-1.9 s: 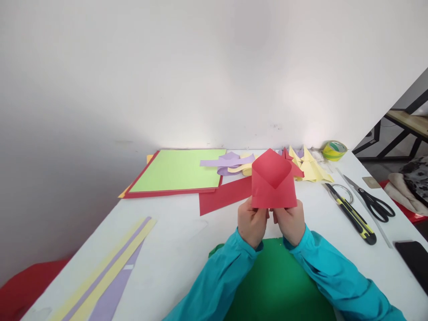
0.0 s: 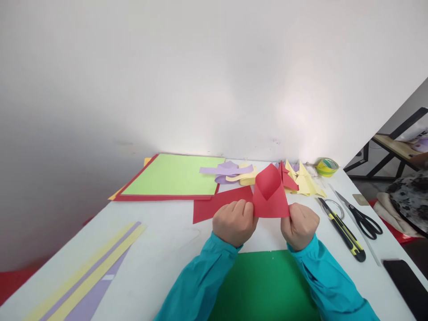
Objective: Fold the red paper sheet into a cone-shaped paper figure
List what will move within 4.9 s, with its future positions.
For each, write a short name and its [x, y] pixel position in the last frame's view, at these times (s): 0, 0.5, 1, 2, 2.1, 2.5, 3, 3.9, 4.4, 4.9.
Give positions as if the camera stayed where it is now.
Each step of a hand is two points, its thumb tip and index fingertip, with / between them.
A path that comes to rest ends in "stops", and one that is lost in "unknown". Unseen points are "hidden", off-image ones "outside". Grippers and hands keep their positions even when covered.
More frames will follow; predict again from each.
left hand: [256, 204]/[247, 218] [258, 206]/[248, 219] [255, 205]/[249, 220] [248, 202]/[243, 217] [253, 203]/[246, 217] [262, 209]/[259, 226] [260, 212]/[259, 224] [264, 209]/[259, 228] [264, 209]/[262, 227] [264, 207]/[261, 220]
right hand: [285, 207]/[288, 225] [282, 206]/[288, 222] [279, 206]/[284, 222] [275, 206]/[278, 221] [278, 205]/[279, 220] [270, 206]/[274, 223] [270, 208]/[273, 232] [270, 205]/[275, 231] [270, 205]/[270, 229] [268, 209]/[266, 224]

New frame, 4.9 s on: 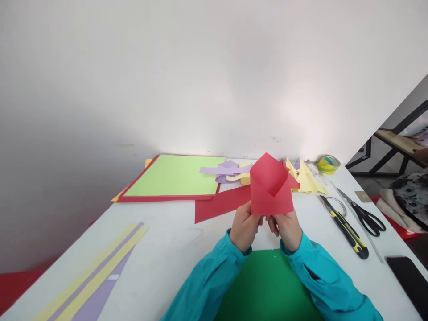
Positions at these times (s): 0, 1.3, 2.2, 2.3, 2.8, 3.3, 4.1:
right hand: [269, 208]/[267, 223] [270, 203]/[269, 220] [273, 203]/[272, 219] stops

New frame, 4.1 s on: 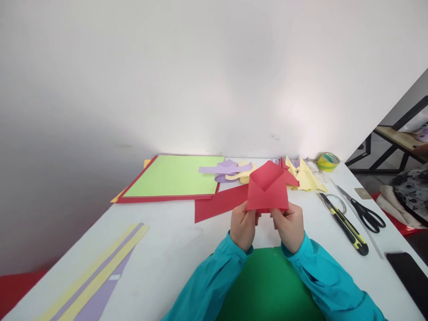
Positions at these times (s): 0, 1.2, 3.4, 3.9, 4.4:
red cone-shaped folded paper: [267, 189] [268, 187] [284, 220] [283, 220] [274, 198]
left hand: [258, 199]/[258, 217] [259, 203]/[258, 221] [269, 219]/[274, 220] [271, 216]/[281, 218] [259, 206]/[258, 215]

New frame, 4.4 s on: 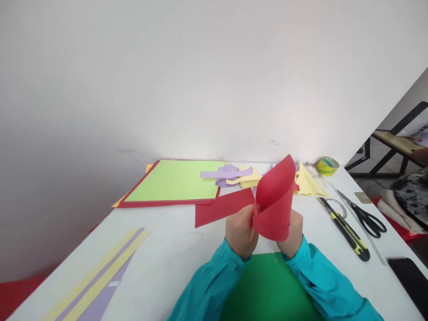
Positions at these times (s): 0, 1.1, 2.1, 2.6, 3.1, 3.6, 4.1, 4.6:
red cone-shaped folded paper: [274, 202] [274, 194] [265, 199] [272, 194] [270, 192] [272, 189] [270, 193] [276, 194]
left hand: [260, 210]/[258, 220] [255, 209]/[251, 225] [256, 209]/[248, 222] [264, 206]/[262, 223] [262, 205]/[262, 225] [264, 208]/[264, 217] [263, 204]/[262, 219] [265, 207]/[264, 224]
right hand: [268, 213]/[273, 223] [285, 204]/[286, 217] [285, 204]/[284, 217] [283, 204]/[282, 216] [273, 207]/[272, 221] [277, 206]/[275, 218] [272, 210]/[271, 221] [268, 212]/[270, 227]

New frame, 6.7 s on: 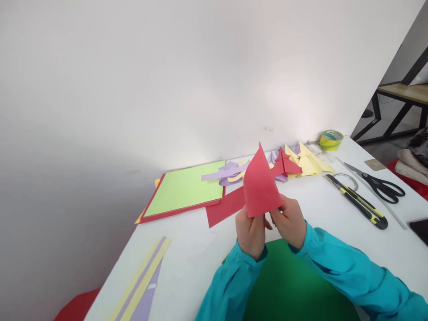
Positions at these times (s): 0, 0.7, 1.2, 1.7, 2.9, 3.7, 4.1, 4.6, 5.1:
red cone-shaped folded paper: [261, 186] [259, 185] [270, 179] [266, 178] [258, 172] [262, 171] [262, 168] [258, 166] [258, 162]
left hand: [263, 202]/[266, 218] [262, 203]/[263, 220] [252, 202]/[251, 211] [256, 200]/[253, 207] [254, 198]/[251, 206] [251, 196]/[256, 191] [264, 200]/[259, 204] [250, 195]/[252, 190] [247, 194]/[249, 189]
right hand: [267, 201]/[268, 212] [271, 198]/[273, 207] [280, 193]/[283, 204] [275, 194]/[279, 193] [271, 193]/[265, 194] [274, 190]/[269, 191] [278, 187]/[276, 192] [273, 184]/[272, 186] [272, 185]/[269, 186]

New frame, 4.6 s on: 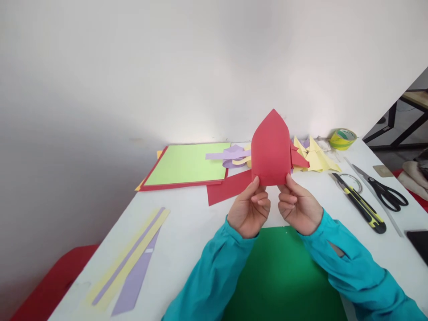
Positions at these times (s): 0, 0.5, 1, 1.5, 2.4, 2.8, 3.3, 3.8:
red cone-shaped folded paper: [271, 152] [271, 147] [270, 153] [273, 162] [290, 185] [288, 228] [291, 234] [284, 246]
left hand: [257, 180]/[260, 175] [254, 178]/[258, 173] [253, 179]/[261, 173] [255, 181]/[261, 178] [258, 178]/[262, 184] [254, 178]/[255, 189] [259, 180]/[262, 200] [264, 192]/[253, 204]
right hand: [285, 172]/[282, 174] [283, 173]/[279, 173] [288, 169]/[283, 169] [288, 172]/[285, 172] [293, 168]/[292, 178] [294, 171]/[292, 187] [295, 171]/[298, 194] [292, 185]/[294, 205]

